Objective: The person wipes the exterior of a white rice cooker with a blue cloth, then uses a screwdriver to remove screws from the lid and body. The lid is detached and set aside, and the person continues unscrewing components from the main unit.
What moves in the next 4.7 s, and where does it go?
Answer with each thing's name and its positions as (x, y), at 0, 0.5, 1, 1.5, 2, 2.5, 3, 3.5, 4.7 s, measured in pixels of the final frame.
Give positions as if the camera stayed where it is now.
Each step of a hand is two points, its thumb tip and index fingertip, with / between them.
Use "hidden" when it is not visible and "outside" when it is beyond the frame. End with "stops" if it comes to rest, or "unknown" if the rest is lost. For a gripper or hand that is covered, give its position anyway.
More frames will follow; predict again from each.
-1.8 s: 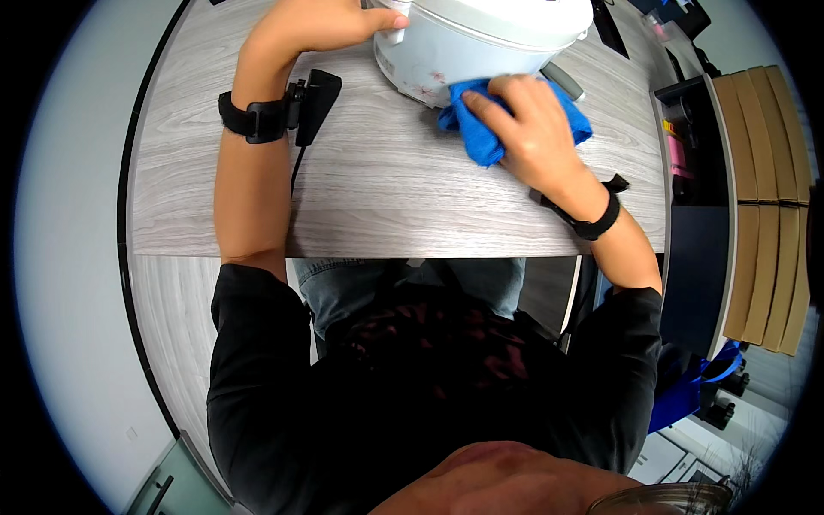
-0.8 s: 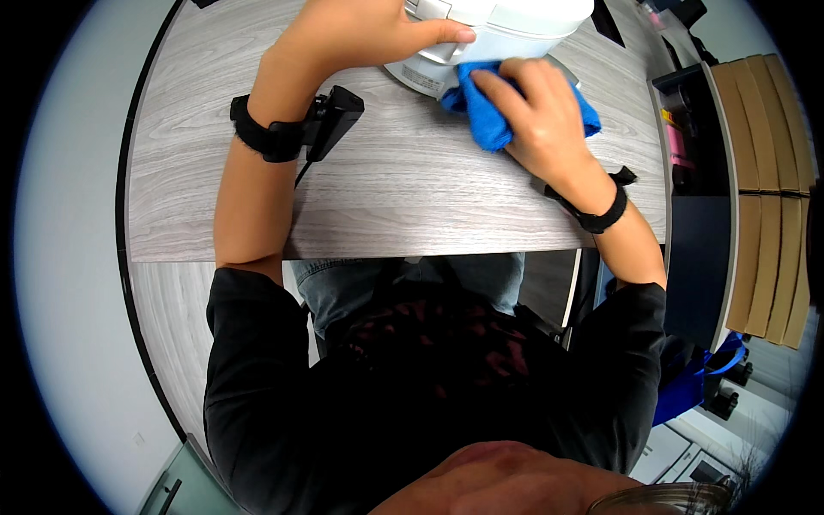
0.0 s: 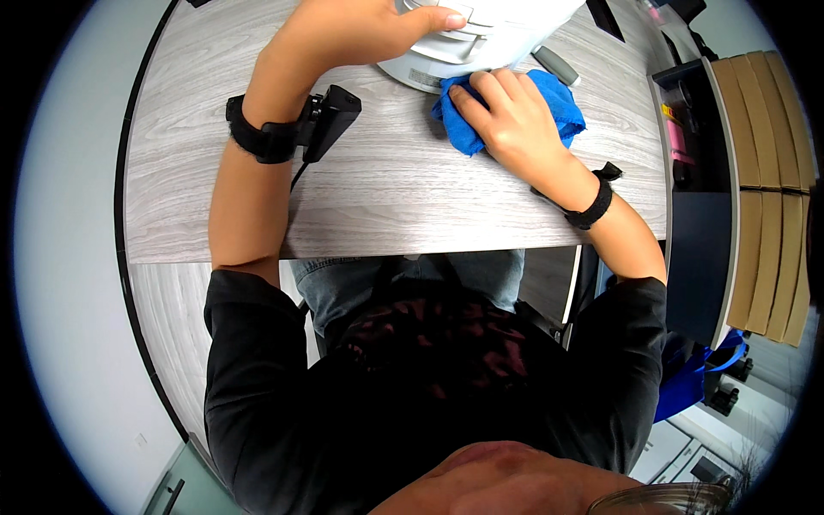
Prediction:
blue cloth: (509, 111) (512, 101) (509, 113) (504, 100) (504, 111) (522, 76) (507, 115) (502, 107) (522, 104)
white plastic hinge cover: (447, 45) (477, 46) (482, 48) (499, 45) (525, 46) (534, 45) (543, 45) (545, 46) hidden
left hand: (445, 19)/outside (473, 17)/outside (472, 11)/outside outside (455, 13)/outside (457, 5)/outside (465, 3)/outside (464, 3)/outside (454, 7)/outside
right hand: (475, 111)/(458, 90) (487, 101)/(468, 73) (468, 118)/(456, 105) (480, 97)/(463, 72) (471, 110)/(456, 92) (517, 73)/(522, 31) (463, 118)/(453, 104) (469, 101)/(457, 74) (510, 94)/(509, 62)

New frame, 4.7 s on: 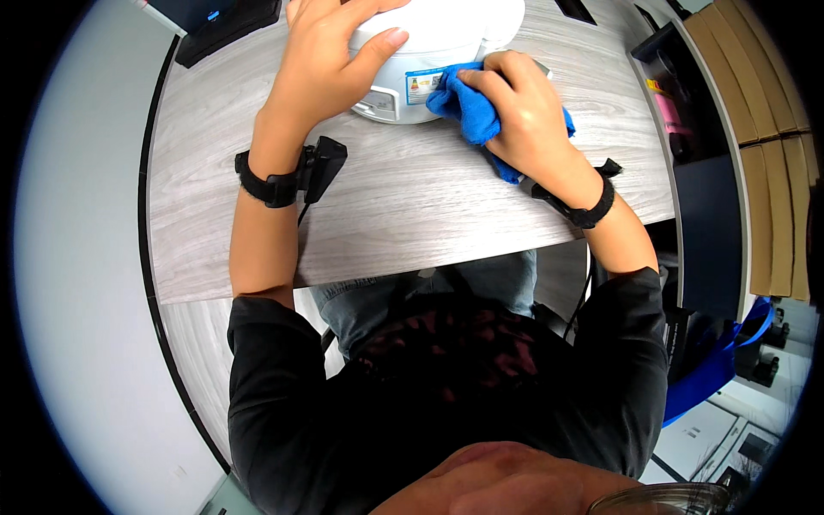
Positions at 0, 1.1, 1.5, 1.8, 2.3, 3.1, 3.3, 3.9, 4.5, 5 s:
white rice cooker: (427, 41) (414, 32) (415, 32) (416, 30) (435, 13) (449, 4) (446, 4) (427, 9) (382, 3) (382, 3)
blue cloth: (487, 111) (495, 95) (469, 116) (473, 123) (512, 109) (576, 52) (577, 55) (572, 46) stops
gray-handled screwdriver: (515, 58) (515, 58) (515, 58) (515, 58) (515, 58) (515, 58) (515, 58) (504, 51) (528, 43) (564, 42)
white plastic hinge cover: hidden hidden hidden hidden (588, 57) (583, 53) (582, 53) (555, 48) (504, 15) (504, 15)
left hand: (392, 39)/outside (397, 37)/outside (397, 39)/(404, 4) (392, 38)/(402, 5) (460, 79)/(476, 34) (499, 69)/(525, 34) (477, 58)/(508, 15) (462, 49)/outside (423, 38)/outside (398, 28)/outside
right hand: (472, 104)/(459, 75) (486, 94)/(480, 52) (453, 112)/(444, 81) (470, 122)/(448, 90) (513, 104)/(507, 70) (541, 38)/(526, 23) (539, 44)/(527, 23) (514, 68)/(515, 48) (539, 51)/(542, 37) (594, 43)/(584, 46)

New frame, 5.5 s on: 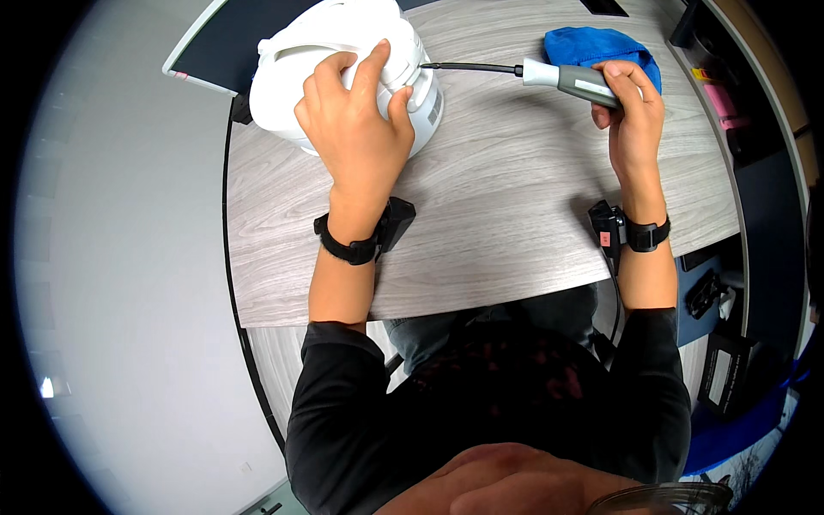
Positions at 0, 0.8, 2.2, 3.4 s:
right hand: (607, 64)/(592, 68) (597, 83)/(584, 62) (601, 76)/(598, 50) (598, 84)/(605, 44)

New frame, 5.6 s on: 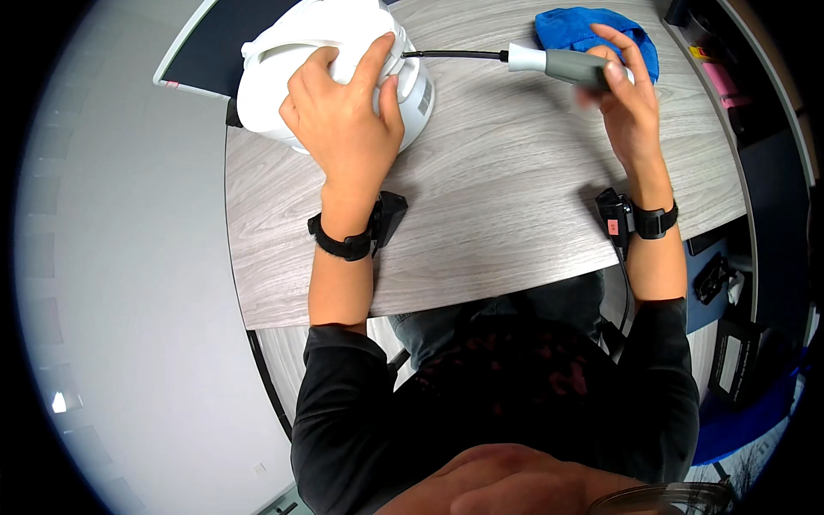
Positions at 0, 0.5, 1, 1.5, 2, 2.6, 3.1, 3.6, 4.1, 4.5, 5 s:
gray-handled screwdriver: (543, 61) (544, 57) (545, 60) (542, 60) (539, 63) (541, 62) (577, 59) (594, 63) (684, 124) (691, 133) (654, 120)
left hand: (392, 76)/(393, 39) (389, 77)/(391, 39) (390, 77)/(391, 39) (393, 77)/(393, 38) (394, 58)/(403, 42) (388, 57)/(395, 56) (419, 74)/(418, 75) (540, 118)/(541, 117) (634, 128)/(634, 124) (644, 127)/(644, 124) (618, 131)/(613, 109)
right hand: (604, 49)/(589, 25) (595, 58)/(581, 38) (596, 53)/(580, 36) (582, 54)/(580, 34) (579, 59)/(569, 39) (582, 59)/(571, 40) (619, 51)/(615, 47) (632, 72)/(626, 69) (701, 150)/(699, 139) (702, 160)/(698, 145) (673, 142)/(672, 129)

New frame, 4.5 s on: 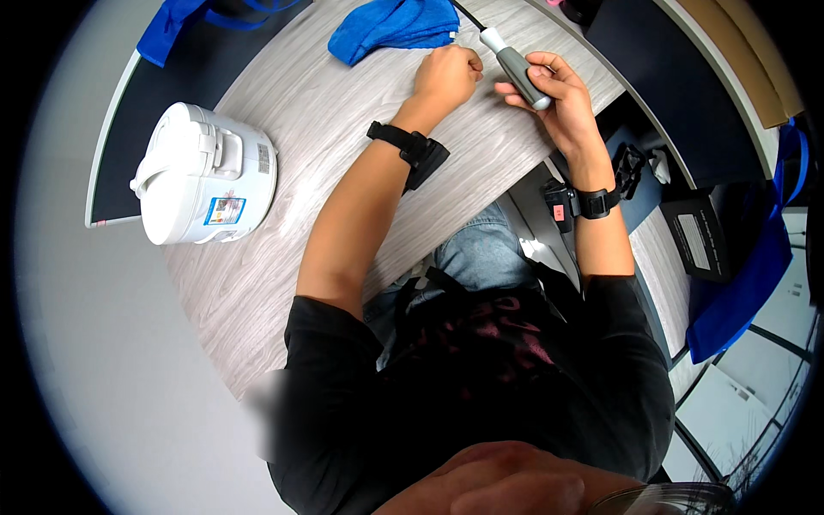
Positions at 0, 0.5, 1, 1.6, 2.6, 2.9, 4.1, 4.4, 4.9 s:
white rice cooker: (206, 174) (206, 174) (206, 174) (201, 174) (218, 153) (217, 162) stops
gray-handled screwdriver: (501, 50) (450, 64) (332, 95) (324, 94) (289, 81) stops
white plastic hinge cover: (228, 153) (228, 153) (229, 155) (230, 156) (239, 170) stops
left hand: (475, 73)/(476, 71) (442, 93)/(431, 77) (276, 150)/(255, 137) (231, 182)/(188, 172) (194, 185)/(184, 183) (224, 194)/(213, 187) (226, 188)/(224, 184) (229, 191)/(225, 187) (240, 193)/(229, 184)
right hand: (531, 67)/(523, 56) (486, 69)/(483, 60) (344, 102)/(347, 91) (334, 101)/(337, 88) (277, 150)/(256, 141) (269, 148)/(257, 141) (258, 148)/(261, 143) (259, 152)/(261, 148) (263, 158)/(260, 147)

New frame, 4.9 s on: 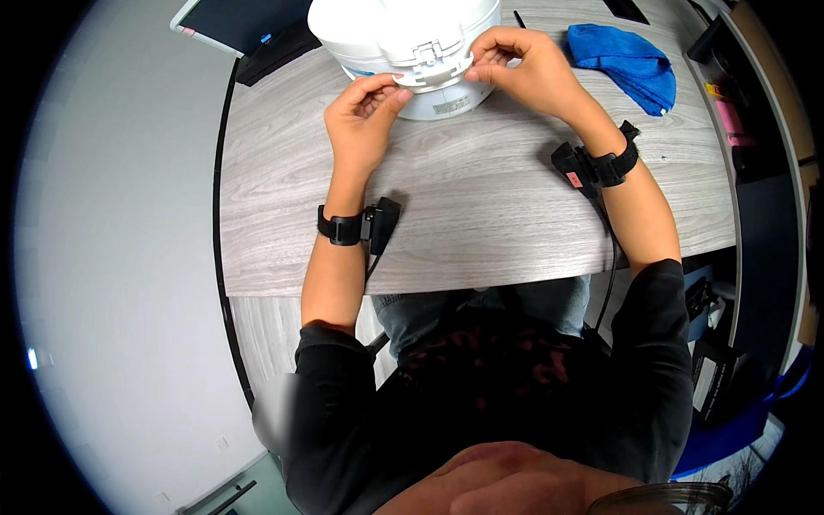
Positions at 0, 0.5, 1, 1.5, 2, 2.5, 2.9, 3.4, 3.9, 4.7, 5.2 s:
white rice cooker: (407, 45) (407, 45) (407, 45) (407, 45) (407, 45) (416, 23) (411, 36) (403, 43) (408, 43) stops
white plastic hinge cover: (434, 77) (434, 98) (466, 87) (613, 116) (615, 101) (638, 103) stops
left hand: (408, 94)/(400, 76) (406, 106)/(403, 88) (437, 111)/(437, 85) (578, 146)/(584, 115) (578, 139)/(583, 107) (459, 43)/(440, 0) (402, 83)/(395, 39) (344, 98)/(340, 56) (348, 90)/(295, 37) (362, 92)/(297, 37) (358, 88)/(298, 27)
right hand: (465, 78)/(467, 64) (470, 99)/(471, 84) (505, 93)/(501, 77) (624, 131)/(627, 123) (621, 117)/(620, 107) (522, 33)/outside (497, 1)/outside (483, 34)/outside (494, 40)/outside (510, 42)/outside (510, 37)/outside

